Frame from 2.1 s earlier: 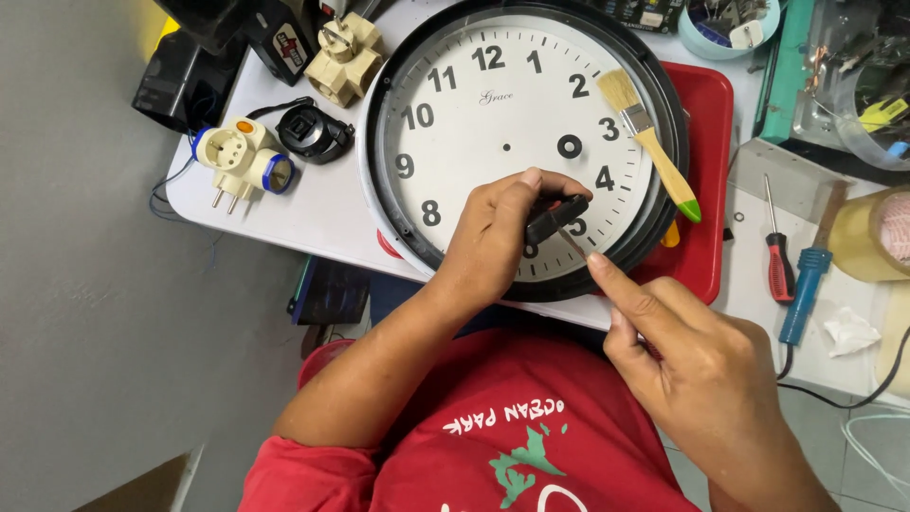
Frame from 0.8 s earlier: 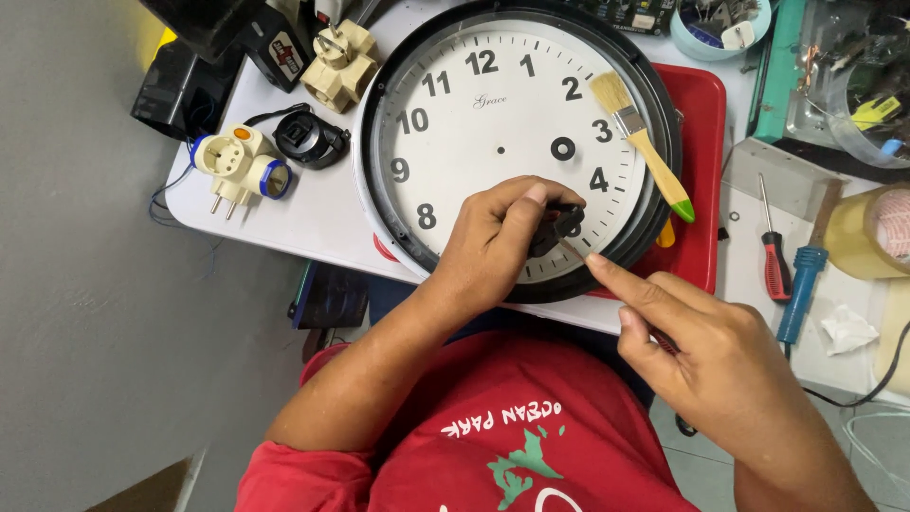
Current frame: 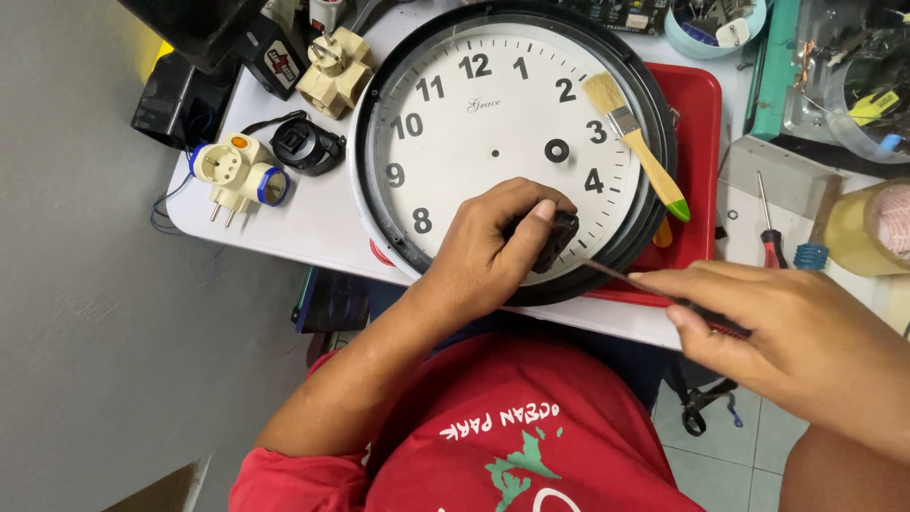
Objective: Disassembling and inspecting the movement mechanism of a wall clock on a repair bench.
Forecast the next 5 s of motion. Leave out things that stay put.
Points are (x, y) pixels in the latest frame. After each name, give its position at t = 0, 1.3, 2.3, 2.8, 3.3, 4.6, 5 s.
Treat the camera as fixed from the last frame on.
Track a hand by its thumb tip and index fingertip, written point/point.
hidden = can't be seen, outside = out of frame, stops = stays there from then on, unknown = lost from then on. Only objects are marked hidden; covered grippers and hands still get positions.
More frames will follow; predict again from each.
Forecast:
black clock movement housing: (553, 239) (575, 198) (571, 200) (597, 190) (595, 198) (590, 210) (580, 225)
translucent movement cover with red knob: (562, 242) (583, 195) (567, 195) (586, 192) (584, 198) (585, 209) (591, 225)
screwdriver with black and red handle: (661, 293) (633, 253) (629, 256) (682, 235) (703, 225) (669, 230) (640, 227)
left hand: (548, 206)/(570, 212) (571, 205)/(564, 166) (575, 211)/(551, 153) (585, 237)/(562, 155) (582, 239)/(576, 175) (580, 249)/(580, 178) (577, 267)/(587, 188)
right hand: (681, 312)/(640, 273) (588, 229)/(607, 217) (590, 233)/(608, 222) (626, 218)/(645, 180) (666, 207)/(648, 186) (619, 239)/(618, 180) (589, 271)/(579, 187)

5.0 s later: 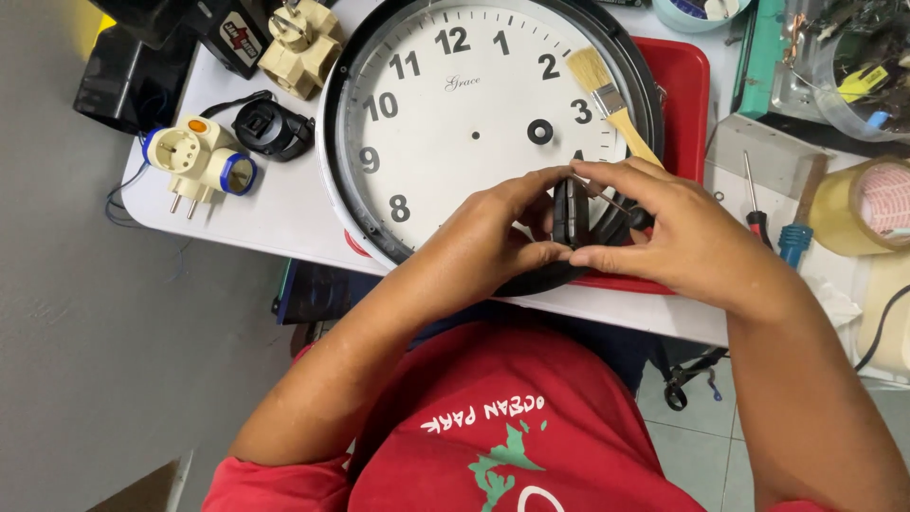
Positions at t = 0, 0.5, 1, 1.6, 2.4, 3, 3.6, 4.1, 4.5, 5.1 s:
black clock movement housing: (567, 212) (570, 208) (573, 211) (582, 190) (574, 188) (557, 221) (559, 232) stops
translucent movement cover with red knob: (579, 212) (581, 208) (585, 211) (591, 190) (574, 185) (566, 221) (572, 233) (575, 241) (579, 243) (581, 237)
screwdriver with black and red handle: (630, 213) (634, 210) (633, 216) (627, 236) (621, 235) (631, 242) (640, 248) (636, 256) (644, 255) (652, 247)
left hand: (565, 256)/(575, 172) (566, 253)/(573, 165) (572, 253)/(574, 179) (590, 243)/(577, 154) (563, 246)/(570, 135) (578, 278)/(576, 186) (571, 292)/(580, 199) (569, 300)/(582, 212) (570, 302)/(587, 220) (576, 298)/(579, 209)
right hand: (577, 260)/(567, 172) (583, 248)/(575, 176) (591, 254)/(576, 181) (572, 227)/(606, 169) (571, 224)/(601, 219) (636, 249)/(624, 233) (650, 250)/(627, 236) (644, 262)/(623, 241) (662, 268)/(641, 242) (673, 264)/(648, 234)

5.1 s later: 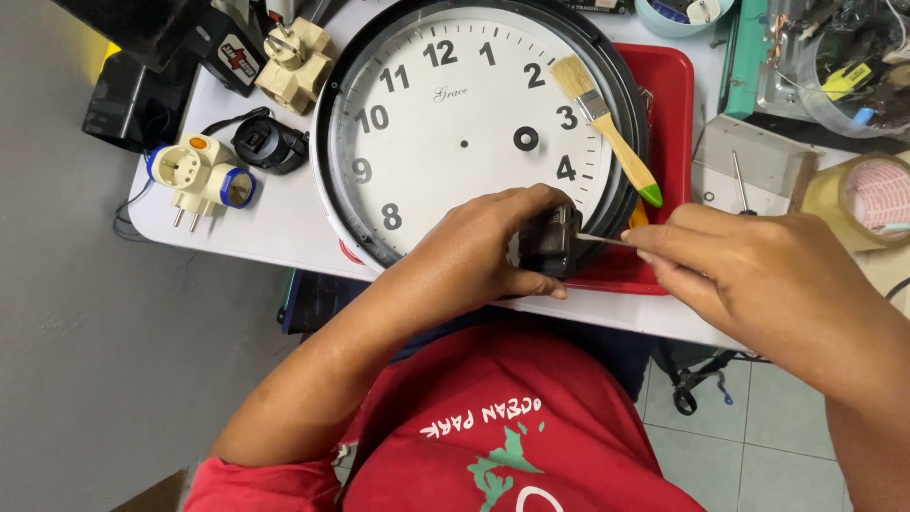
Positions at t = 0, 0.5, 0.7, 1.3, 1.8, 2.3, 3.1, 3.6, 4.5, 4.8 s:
translucent movement cover with red knob: (569, 239) (556, 225) (555, 223) (536, 220) (540, 225) (549, 232) stops
screwdriver with black and red handle: (640, 247) (656, 249) (665, 252) (628, 250) (615, 254) (615, 260) (600, 248) (608, 253) stops
left hand: (565, 299)/(566, 211) (573, 286)/(549, 215) (564, 281)/(551, 208) (559, 274)/(539, 205) (558, 283)/(542, 212) (547, 282)/(537, 217) stops
right hand: (661, 263)/(636, 234) (655, 257)/(637, 241) (672, 262)/(654, 243) (637, 246)/(626, 242) (629, 266)/(618, 245) (669, 276)/(605, 246) (616, 263)/(603, 256) (653, 266)/(601, 242) (662, 270)/(606, 246) (619, 270)/(633, 267)

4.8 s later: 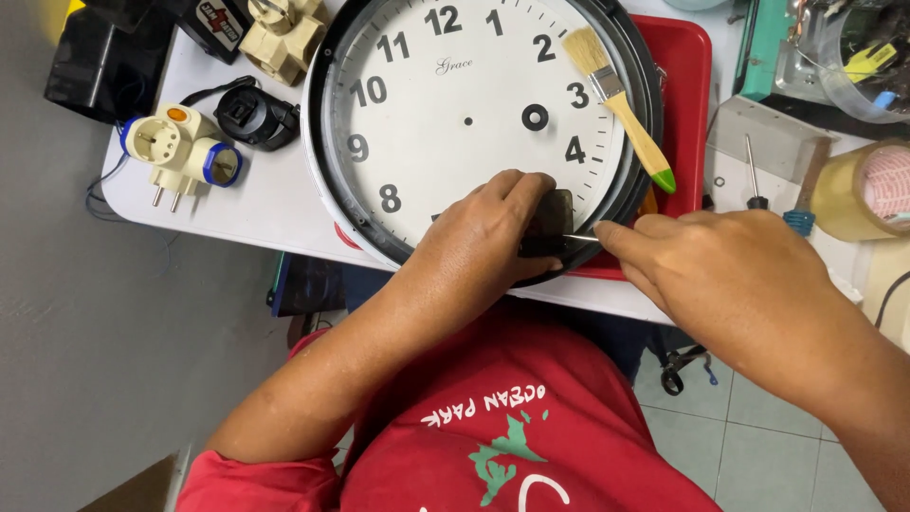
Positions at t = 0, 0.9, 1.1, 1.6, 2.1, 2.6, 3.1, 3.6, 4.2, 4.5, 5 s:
black clock movement housing: (549, 223) (542, 206) (541, 213) (540, 208) (541, 203) (545, 198) (540, 200) (539, 200) (540, 201) stops
translucent movement cover with red knob: (556, 213) (557, 198) (559, 206) (564, 199) (577, 178) (617, 137) (622, 126) (644, 127) (636, 138) (633, 144) (623, 147)
screwdriver with black and red handle: (616, 240) (610, 215) (608, 215) (614, 208) (632, 192) (682, 163) (687, 155) (697, 141) (689, 140) (686, 145) (683, 151)
left hand: (551, 269)/(541, 204) (565, 262)/(534, 188) (567, 263)/(545, 187) (564, 262)/(540, 185) (552, 248)/(535, 174) (548, 245)/(547, 150) (545, 245)/(542, 166) (544, 243)/(537, 166) (543, 244)/(542, 164) (543, 245)/(546, 162) (549, 251)/(544, 167)
right hand: (630, 257)/(645, 254) (563, 232)/(552, 166) (558, 237)/(547, 171) (561, 233)/(556, 168) (574, 216)/(572, 149) (616, 176)/(616, 111) (631, 162)/(622, 106) (663, 119)/(626, 135) (657, 138)/(613, 131) (653, 151)/(617, 131) (641, 161)/(620, 128)

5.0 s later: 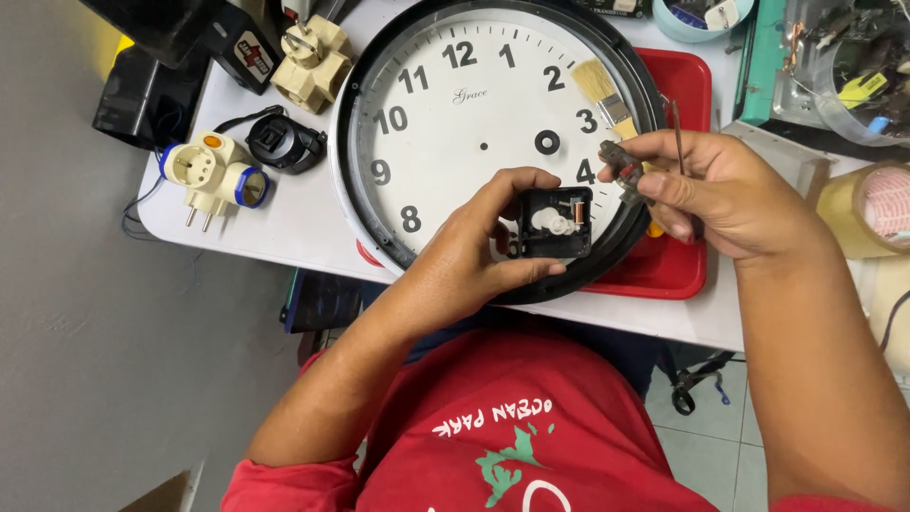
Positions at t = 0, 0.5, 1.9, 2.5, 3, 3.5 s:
black clock movement housing: (555, 223) (556, 226) (554, 226) (534, 224) stops
translucent movement cover with red knob: (626, 169) (621, 165) (624, 161) (609, 165) (581, 157) (566, 154)
screwdriver with black and red handle: (682, 174) (676, 172) (676, 171) (656, 156) (642, 154) (615, 155)
left hand: (558, 267)/(552, 189) (562, 269)/(553, 189) (556, 275)/(548, 191) (539, 275)/(526, 190) stops
right hand: (643, 183)/(622, 152) (633, 181)/(616, 153) (641, 152)/(615, 159) (621, 158)/(598, 156) (593, 167)/(570, 148) (566, 180)/(564, 139)

